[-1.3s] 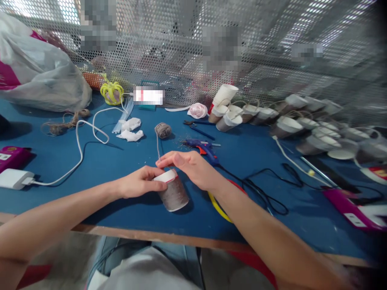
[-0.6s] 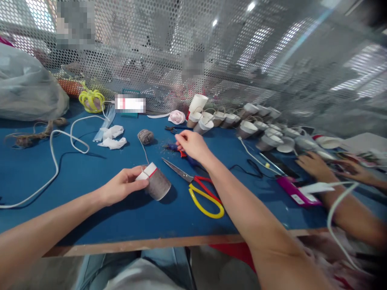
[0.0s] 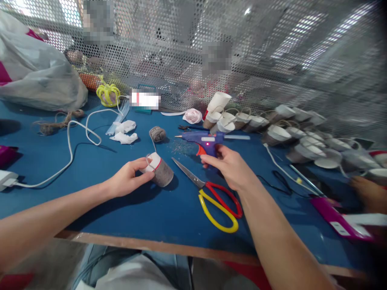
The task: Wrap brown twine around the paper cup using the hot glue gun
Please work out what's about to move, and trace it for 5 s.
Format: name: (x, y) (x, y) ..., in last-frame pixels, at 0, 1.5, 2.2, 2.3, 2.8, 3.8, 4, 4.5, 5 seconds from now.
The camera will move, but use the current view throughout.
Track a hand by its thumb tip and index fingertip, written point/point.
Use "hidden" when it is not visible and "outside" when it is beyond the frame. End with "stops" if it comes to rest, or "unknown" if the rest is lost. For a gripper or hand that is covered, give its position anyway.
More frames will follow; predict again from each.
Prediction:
blue hot glue gun: (206, 142) (197, 180) (200, 175) (200, 175) (200, 170) (199, 178) (196, 181) (199, 172) (196, 164)
right hand: (199, 154)/(201, 150) (187, 182)/(185, 186) (188, 184)/(196, 197) (188, 184)/(197, 198) (189, 178)/(198, 193) (188, 184)/(190, 188) (186, 184)/(185, 189) (188, 180)/(195, 194) (186, 173)/(196, 190)

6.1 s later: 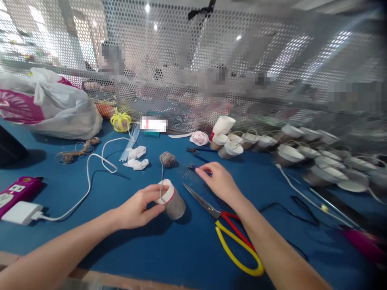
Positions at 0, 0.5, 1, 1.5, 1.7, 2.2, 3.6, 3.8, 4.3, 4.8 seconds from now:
twine-wrapped paper cup: (172, 201) (173, 211) (173, 205) (173, 209) (173, 209) (178, 228) (175, 216) (175, 217) (176, 220) (177, 223)
brown twine strand: (162, 173) (162, 175) (177, 177) (177, 189) (180, 196) (178, 185) (190, 176) (190, 177) (186, 181) (183, 182)
left hand: (165, 207)/(168, 209) (165, 207)/(169, 208) (166, 204)/(172, 200) (168, 209)/(171, 208) (168, 210)/(172, 209) (168, 229)/(178, 231) (166, 215)/(173, 213) (165, 215)/(173, 217) (165, 218)/(174, 220) (165, 220)/(175, 220)
right hand: (197, 170)/(201, 175) (157, 197)/(165, 200) (180, 184)/(185, 191) (183, 193)/(183, 194) (184, 191)/(184, 196) (182, 193)/(176, 197) (200, 177)/(199, 188) (198, 179)/(196, 190) (192, 183)/(192, 194) (187, 184)/(188, 196)

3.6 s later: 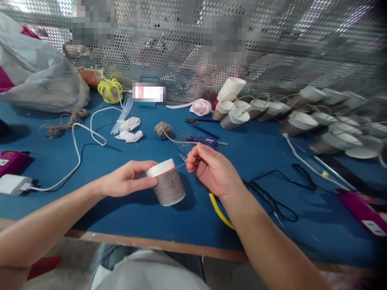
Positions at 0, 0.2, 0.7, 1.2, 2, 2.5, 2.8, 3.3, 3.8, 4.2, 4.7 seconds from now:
twine-wrapped paper cup: (167, 183) (167, 184) (168, 186) (169, 189) (173, 184) (166, 181) (166, 178) (164, 176) (164, 178) (165, 177) (175, 177)
brown twine strand: (186, 143) (187, 144) (182, 148) (179, 150) (174, 156) (171, 153) (172, 151) (171, 154) (171, 154) (167, 154) (165, 147)
left hand: (157, 181)/(166, 180) (156, 182)/(166, 183) (155, 184)/(166, 186) (155, 186)/(167, 186) (161, 191)/(166, 195) (165, 188)/(162, 183) (162, 184)/(162, 183) (162, 182)/(162, 182) (162, 184)/(163, 183) (161, 188)/(163, 179) (161, 180)/(165, 163)
right hand: (197, 142)/(195, 154) (194, 144)/(192, 156) (188, 150)/(187, 161) (182, 151)/(183, 163) (177, 156)/(179, 169) (174, 155)/(175, 167) (177, 152)/(172, 162) (174, 158)/(172, 162) (174, 158)/(175, 163) (173, 156)/(174, 164) (177, 155)/(177, 163)

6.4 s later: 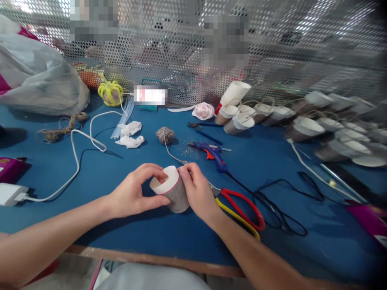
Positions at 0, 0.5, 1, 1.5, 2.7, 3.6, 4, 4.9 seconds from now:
twine-wrapped paper cup: (171, 190) (170, 191) (168, 192) (166, 177) (161, 171) (159, 168) (160, 169) (161, 172)
blue hot glue gun: (211, 150) (211, 150) (211, 150) (210, 150) (204, 175) (195, 186) (195, 184) (202, 177)
brown twine strand: (176, 160) (172, 162) (161, 164) (163, 148) stops
left hand: (166, 199)/(165, 180) (167, 193)/(164, 195) (168, 193)/(164, 194) (166, 181)/(167, 178) (159, 177)/(159, 175) (159, 176)/(160, 172) (159, 176)/(160, 172) (157, 179)/(161, 170)
right hand: (180, 168)/(180, 175) (176, 170)/(175, 172) (157, 154)/(163, 160) (212, 160)/(217, 160) (192, 184)/(195, 192) (185, 188)/(189, 190) (186, 187)/(189, 191) (192, 187)/(193, 192)

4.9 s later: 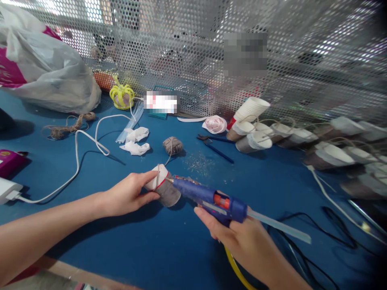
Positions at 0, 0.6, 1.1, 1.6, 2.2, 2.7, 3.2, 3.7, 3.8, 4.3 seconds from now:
blue hot glue gun: (213, 201) (212, 192) (214, 194) (210, 208) (204, 214) (203, 216) (213, 196) (212, 195) (212, 199) (199, 215)
right hand: (199, 212)/(199, 216) (198, 201)/(217, 228) (198, 198)/(214, 224) (198, 213)/(194, 214) (195, 216)/(198, 221) (193, 218)/(198, 225) (204, 210)/(197, 216) (199, 208)/(201, 222) (200, 212)/(194, 214) (189, 217)/(192, 220)

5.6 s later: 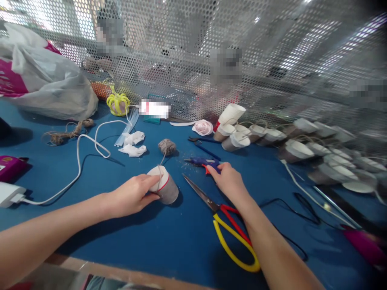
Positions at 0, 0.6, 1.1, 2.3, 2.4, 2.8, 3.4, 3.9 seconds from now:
twine-wrapped paper cup: (164, 185) (165, 189) (167, 208) (161, 203) (162, 203) (162, 200) (164, 202) (169, 197)
brown twine strand: (163, 160) (163, 167) (163, 178) (177, 169) (177, 170) (178, 170) (176, 170) (173, 168)
left hand: (158, 195)/(157, 190) (158, 197)/(163, 193) (159, 212)/(173, 195) (154, 204)/(166, 193) (154, 204)/(166, 193) (155, 202)/(167, 189) (154, 204)/(167, 189) (154, 201)/(166, 179)
right hand: (209, 166)/(213, 169) (164, 174)/(169, 178) (167, 182)/(166, 185) (176, 179)/(182, 189) (175, 180)/(180, 189) (178, 178)/(184, 189) (174, 178)/(180, 189) (177, 174)/(178, 184)

